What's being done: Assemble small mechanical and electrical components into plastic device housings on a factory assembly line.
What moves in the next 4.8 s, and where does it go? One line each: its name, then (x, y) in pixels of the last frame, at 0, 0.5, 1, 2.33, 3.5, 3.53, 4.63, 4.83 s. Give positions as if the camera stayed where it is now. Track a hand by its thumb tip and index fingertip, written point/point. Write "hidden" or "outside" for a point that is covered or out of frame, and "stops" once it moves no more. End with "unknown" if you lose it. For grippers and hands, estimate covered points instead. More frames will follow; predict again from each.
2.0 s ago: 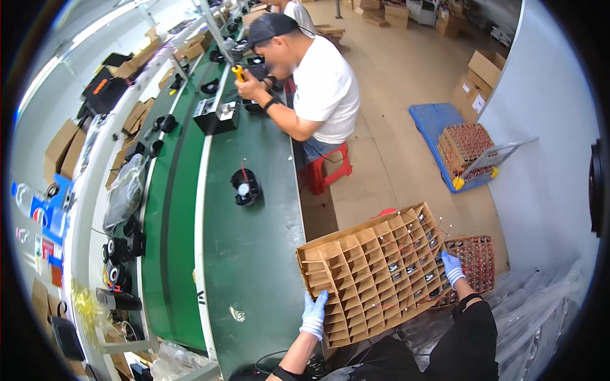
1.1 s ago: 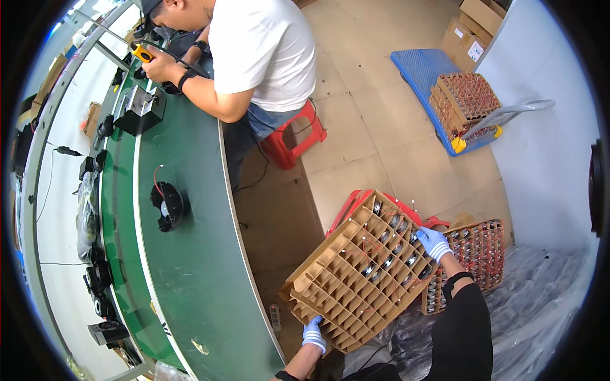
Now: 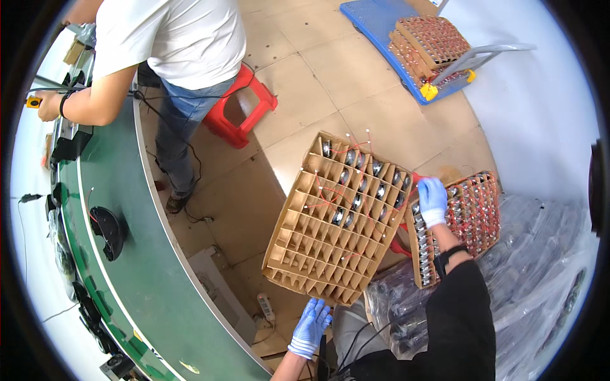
black fabric pouch with strap: hidden hidden outside outside (508, 243) (506, 241) (495, 219) (481, 222)
left hand: (311, 312)/(312, 299) (315, 318)/(324, 307) (318, 366)/(313, 344) outside outside outside (422, 344)/(426, 331) (383, 326)/(385, 316)
right hand: (419, 186)/(421, 183) (457, 266)/(440, 265) (449, 274)/(443, 280) outside (518, 228)/(517, 232) (516, 225)/(516, 230) (503, 217)/(503, 222) (488, 228)/(489, 234)

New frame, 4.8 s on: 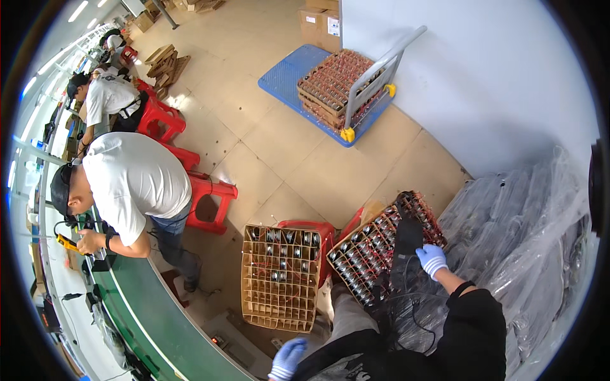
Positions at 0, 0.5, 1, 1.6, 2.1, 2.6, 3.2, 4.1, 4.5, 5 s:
full cardboard tray of speaker drivers: (384, 250) (385, 248) (384, 251) (384, 249) (392, 248) (374, 236) (259, 335) outside outside outside
black fabric pouch with strap: (407, 250) (393, 263) (391, 268) (401, 268) (412, 267) (373, 282) (284, 304) (258, 377) outside outside
left hand: (299, 349)/(303, 343) (331, 317)/(336, 313) (339, 285)/(338, 286) (336, 278)/(349, 275) (341, 286)/(356, 283) (348, 282)/(370, 276) (252, 371)/(259, 365) outside outside outside
right hand: (416, 252)/(422, 256) (432, 224)/(433, 229) (430, 212)/(429, 220) (435, 211)/(435, 219) (447, 209)/(444, 215) (451, 182)/(445, 173) (271, 218)/(288, 231) (197, 345)/(211, 329) (200, 373)/(197, 362) outside

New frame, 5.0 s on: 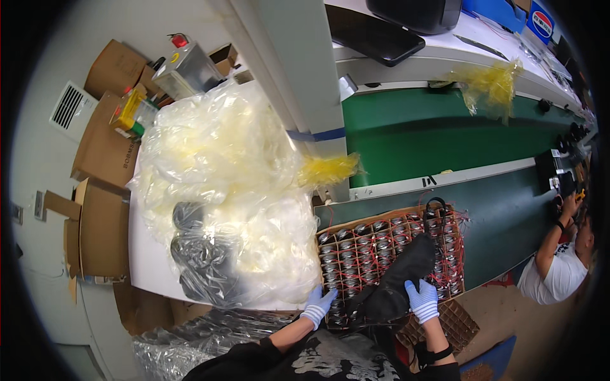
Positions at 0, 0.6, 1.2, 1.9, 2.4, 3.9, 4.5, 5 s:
black fabric pouch with strap: (400, 279) (416, 255) (297, 282) (303, 264) (295, 269) (294, 260) stops
black plastic housing half with grille: hidden hidden (211, 252) (215, 256) (215, 254) (254, 335) (264, 339) (238, 373)
plain black plastic housing half: hidden hidden (218, 247) (223, 252) (223, 251) (269, 337) (285, 342) outside
left hand: (332, 290)/(327, 286) (350, 275)/(338, 273) (282, 281)/(282, 271) (243, 257)/(228, 253) (235, 252)/(222, 245) (273, 306)/(288, 296) (273, 310)/(284, 296) (255, 370)/(281, 330)
right hand: (406, 283)/(414, 285) (426, 262)/(425, 261) (310, 281)/(317, 286) (314, 260)/(322, 267) (308, 272)/(315, 264) (271, 340)/(271, 323) (271, 331)/(271, 309) (265, 377)/(264, 355)

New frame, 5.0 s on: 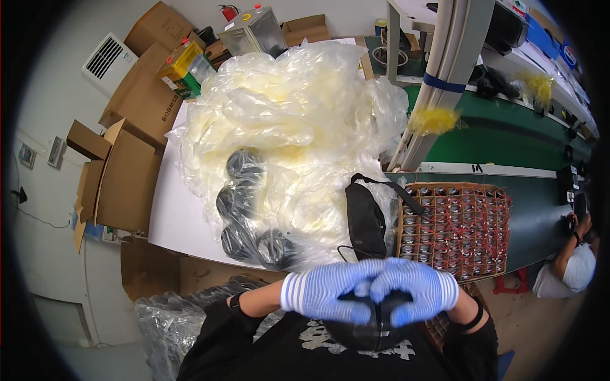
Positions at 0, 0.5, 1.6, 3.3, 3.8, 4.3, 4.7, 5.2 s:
black plastic housing half with grille: (351, 324) (314, 308) (373, 244) (409, 261) (406, 205) (401, 166) (392, 211) (370, 260)
plain black plastic housing half: (393, 324) (431, 305) (475, 264) (486, 224) (503, 193) (499, 209) (518, 138) (531, 120)
left hand: (369, 318)/(391, 269) (330, 310)/(336, 285) (374, 292)/(364, 272) (433, 262)/(413, 235) (449, 253)/(444, 241) (413, 136)/(394, 147) (403, 179)/(385, 194) (373, 232)/(363, 244)
right hand: (385, 324)/(376, 298) (437, 307)/(429, 300) (524, 222)/(494, 246) (499, 195)/(491, 201) (515, 189)/(507, 176) (515, 210)/(508, 204) (521, 159)/(527, 148) (504, 200)/(503, 200)

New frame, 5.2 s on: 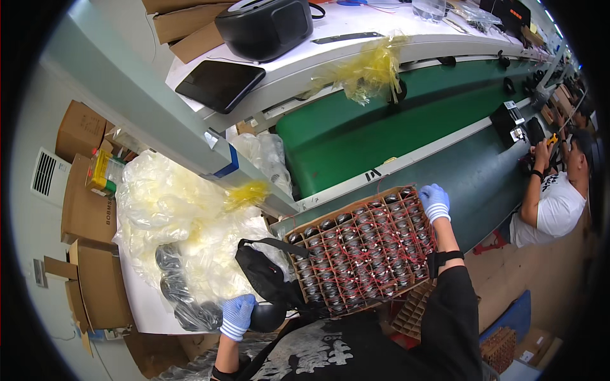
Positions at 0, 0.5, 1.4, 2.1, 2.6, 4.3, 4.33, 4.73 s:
black plastic housing half with grille: (266, 316) (273, 320) (280, 323) (286, 323) (274, 324) (270, 364) (269, 364) (275, 334)
small speaker driver with red wire: hidden hidden (419, 189) (417, 192) (370, 261) (282, 317) (281, 320) (280, 325)
left hand: (252, 298)/(254, 305) (259, 302)/(261, 308) (266, 304)/(269, 311) (270, 305)/(274, 310) (246, 301)/(260, 311) outside/(266, 371) outside/(266, 372) (257, 359)/(249, 318)
right hand: (421, 192)/(421, 192) (407, 192)/(409, 189) (421, 180)/(421, 180) (417, 191)/(419, 190) (382, 254)/(382, 250) (296, 304)/(277, 296) (295, 306)/(276, 300) (290, 325)/(280, 317)

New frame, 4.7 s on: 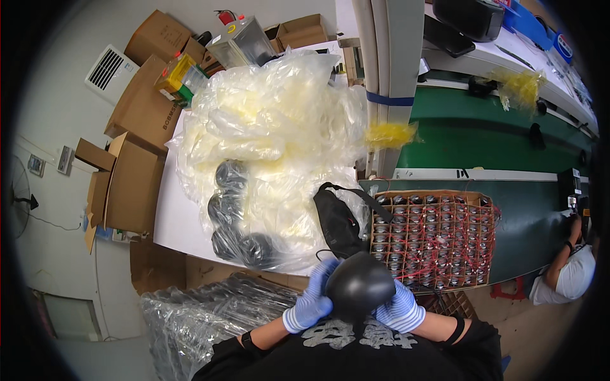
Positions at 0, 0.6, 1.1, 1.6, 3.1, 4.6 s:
black plastic housing half with grille: (359, 286) (329, 275) (318, 284) (340, 284) (335, 291) (518, 231)
small speaker driver with red wire: (370, 279) (362, 291) (371, 342) (337, 295) (340, 290) (517, 232)
left hand: (333, 309)/(329, 261) (309, 262)/(342, 252) (307, 262)/(359, 257) (323, 263)/(365, 257) (323, 264)/(373, 263) (350, 247)/(353, 242)
right hand: (374, 281)/(363, 270) (371, 297)/(367, 269) (388, 342)/(364, 323) (359, 297)/(367, 283) (375, 267)/(381, 250) (522, 247)/(520, 249)

